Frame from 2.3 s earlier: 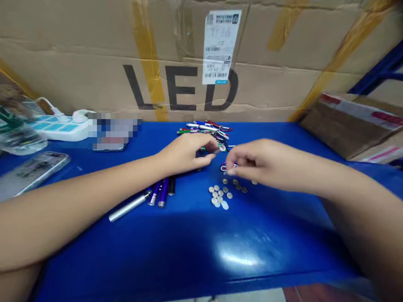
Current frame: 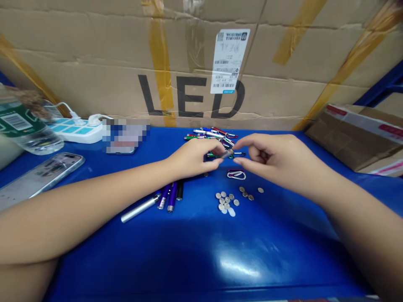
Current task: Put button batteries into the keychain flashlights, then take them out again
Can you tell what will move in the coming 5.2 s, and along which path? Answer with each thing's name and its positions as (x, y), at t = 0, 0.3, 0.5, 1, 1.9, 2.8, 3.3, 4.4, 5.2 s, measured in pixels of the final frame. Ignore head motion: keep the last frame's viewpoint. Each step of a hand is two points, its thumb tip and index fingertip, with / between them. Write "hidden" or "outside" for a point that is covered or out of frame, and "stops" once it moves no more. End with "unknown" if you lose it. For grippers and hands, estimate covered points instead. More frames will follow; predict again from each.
silver flashlight: (224, 155) (220, 148) (218, 150) (214, 146) (206, 131) (221, 149) (220, 155) (222, 155) (222, 150)
flashlight end cap: hidden hidden hidden hidden hidden (234, 148) (235, 153) (233, 156) (233, 152)
left hand: (219, 160)/(223, 157) (217, 154)/(220, 151) (216, 156)/(220, 153) (214, 151)/(217, 149) (204, 135)/(207, 130) (217, 154)/(222, 151) (218, 158)/(223, 155) (223, 158)/(226, 154) (224, 154)/(225, 148)
right hand: (239, 161)/(235, 154) (235, 160)/(227, 148) (232, 161)/(225, 151) (230, 159)/(222, 143) (190, 161)/(191, 166) (234, 149)/(230, 145) (236, 156)/(246, 167) (230, 158)/(239, 174) (232, 145)/(237, 171)

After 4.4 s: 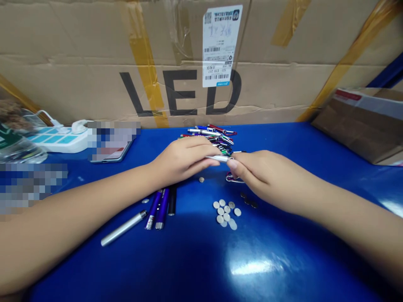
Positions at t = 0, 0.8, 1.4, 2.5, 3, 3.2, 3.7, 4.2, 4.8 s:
silver flashlight: (217, 159) (215, 153) (218, 155) (214, 150) (213, 151) (214, 152) (204, 151) (208, 160) (209, 161)
flashlight end cap: (230, 159) (229, 155) (232, 155) (225, 146) (224, 147) (225, 148) (214, 146) (219, 157) (221, 157)
left hand: (217, 163)/(222, 157) (218, 159)/(220, 150) (220, 161)/(220, 155) (215, 154)/(213, 152) (215, 155)/(212, 154) (215, 155)/(212, 155) (208, 155)/(205, 154) (216, 164)/(205, 162) (217, 165)/(206, 163)
right hand: (226, 162)/(239, 180) (227, 146)/(235, 178) (230, 151)/(245, 177) unknown

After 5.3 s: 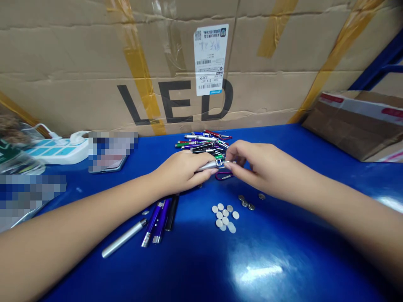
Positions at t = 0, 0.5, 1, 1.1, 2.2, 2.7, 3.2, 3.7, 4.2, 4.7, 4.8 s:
silver flashlight: (207, 165) (203, 159) (203, 163) (203, 158) (203, 171) (203, 171) (209, 169) (211, 151) (215, 156) (216, 161) (219, 161)
silver carabiner: (230, 164) (229, 161) (219, 170) (219, 166) (233, 144) (233, 144) (229, 150) (222, 154) (222, 156) (224, 152) (224, 151)
flashlight end cap: (218, 163) (212, 153) (213, 159) (211, 153) (217, 171) (217, 171) (218, 169) (220, 166) (222, 163) (224, 160) (227, 159)
left hand: (213, 171)/(210, 170) (211, 162)/(202, 166) (213, 166)/(201, 171) (212, 160)/(198, 168) unknown
right hand: (230, 166)/(230, 165) (226, 149)/(230, 159) (219, 174)/(225, 176) (222, 172)/(227, 172) (233, 151)/(241, 157) (236, 150)/(241, 156) (230, 157)/(235, 163) (226, 162)/(230, 165) (226, 161)/(231, 158) (230, 154)/(233, 153) (229, 154)/(233, 154)

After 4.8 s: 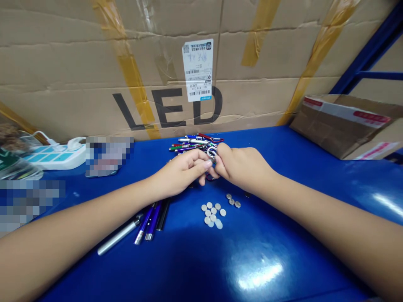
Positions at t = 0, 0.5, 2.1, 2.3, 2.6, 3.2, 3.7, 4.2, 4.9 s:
black flashlight: (162, 214) (162, 214) (179, 197) (187, 168) (198, 178) (200, 171) (198, 170) (197, 169) (195, 166)
button battery: hidden hidden hidden hidden hidden (225, 192) (212, 166) (212, 165) hidden
left hand: (213, 162)/(213, 168) (207, 156)/(208, 168) (178, 200)/(164, 202) (193, 173)/(185, 175) (201, 186)/(203, 183) (210, 178)/(214, 170) (209, 175)/(211, 166) (209, 175)/(212, 165) (205, 169)/(209, 161)
right hand: (216, 157)/(221, 156) (216, 157)/(223, 157) (213, 184)/(217, 188) (224, 184)/(224, 184) (233, 195)/(228, 200) (231, 191)/(230, 199) (223, 169)/(217, 167) (218, 168)/(214, 168) (220, 171)/(211, 170)

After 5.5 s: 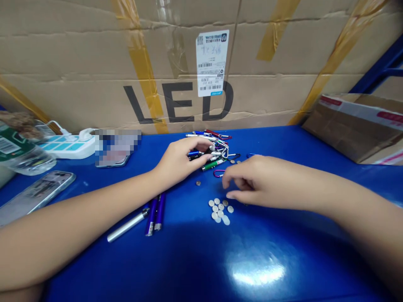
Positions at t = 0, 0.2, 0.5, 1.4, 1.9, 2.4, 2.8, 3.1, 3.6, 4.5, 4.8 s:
black flashlight: (200, 152) (201, 154) (204, 161) stops
button battery: (232, 196) (232, 196) (227, 171) (219, 162) (219, 159) hidden hidden hidden hidden hidden hidden
button battery: hidden hidden hidden hidden hidden (222, 217) (222, 199) (220, 194) (221, 164) (219, 160) (219, 160)
left hand: (210, 157)/(211, 147) (211, 158)/(213, 149) (214, 164)/(218, 156) (216, 166)/(220, 161) (216, 165)/(219, 157) (215, 166)/(220, 158) (217, 167)/(220, 159) (216, 169)/(220, 160) (216, 170)/(221, 164) (215, 165)/(218, 157) (215, 166)/(218, 159)
right hand: (233, 191)/(229, 190) (242, 193)/(235, 202) (236, 176)/(234, 178) (232, 170)/(218, 164) (238, 216)/(234, 222) (231, 211)/(229, 223) (230, 195)/(226, 201) (227, 191)/(228, 196) (225, 163)/(226, 165) (233, 190)/(229, 193) (231, 189)/(229, 187)

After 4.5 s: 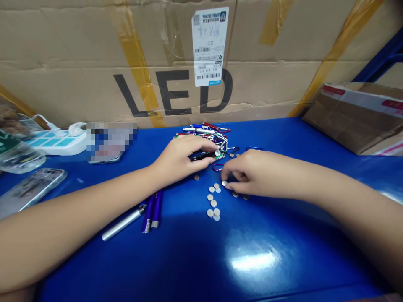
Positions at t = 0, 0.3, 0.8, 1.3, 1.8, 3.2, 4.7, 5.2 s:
black flashlight: (203, 155) (203, 156) (203, 155) (203, 155) (201, 154) (178, 110) (208, 148) (210, 153)
button battery: (225, 183) (225, 182) (225, 181) (219, 150) hidden hidden hidden hidden
left hand: (213, 159)/(217, 151) (214, 160)/(217, 152) (214, 160)/(217, 151) (214, 160)/(217, 153) (213, 159)/(218, 148) (178, 106)/(174, 92) (210, 153)/(222, 146) (209, 158)/(222, 154)
right hand: (233, 184)/(228, 187) (230, 183)/(228, 181) (232, 183)/(232, 186) (227, 156)/(219, 150) (226, 158)/(219, 151) (169, 165)/(171, 163) (227, 148)/(225, 149) (218, 152)/(225, 146)

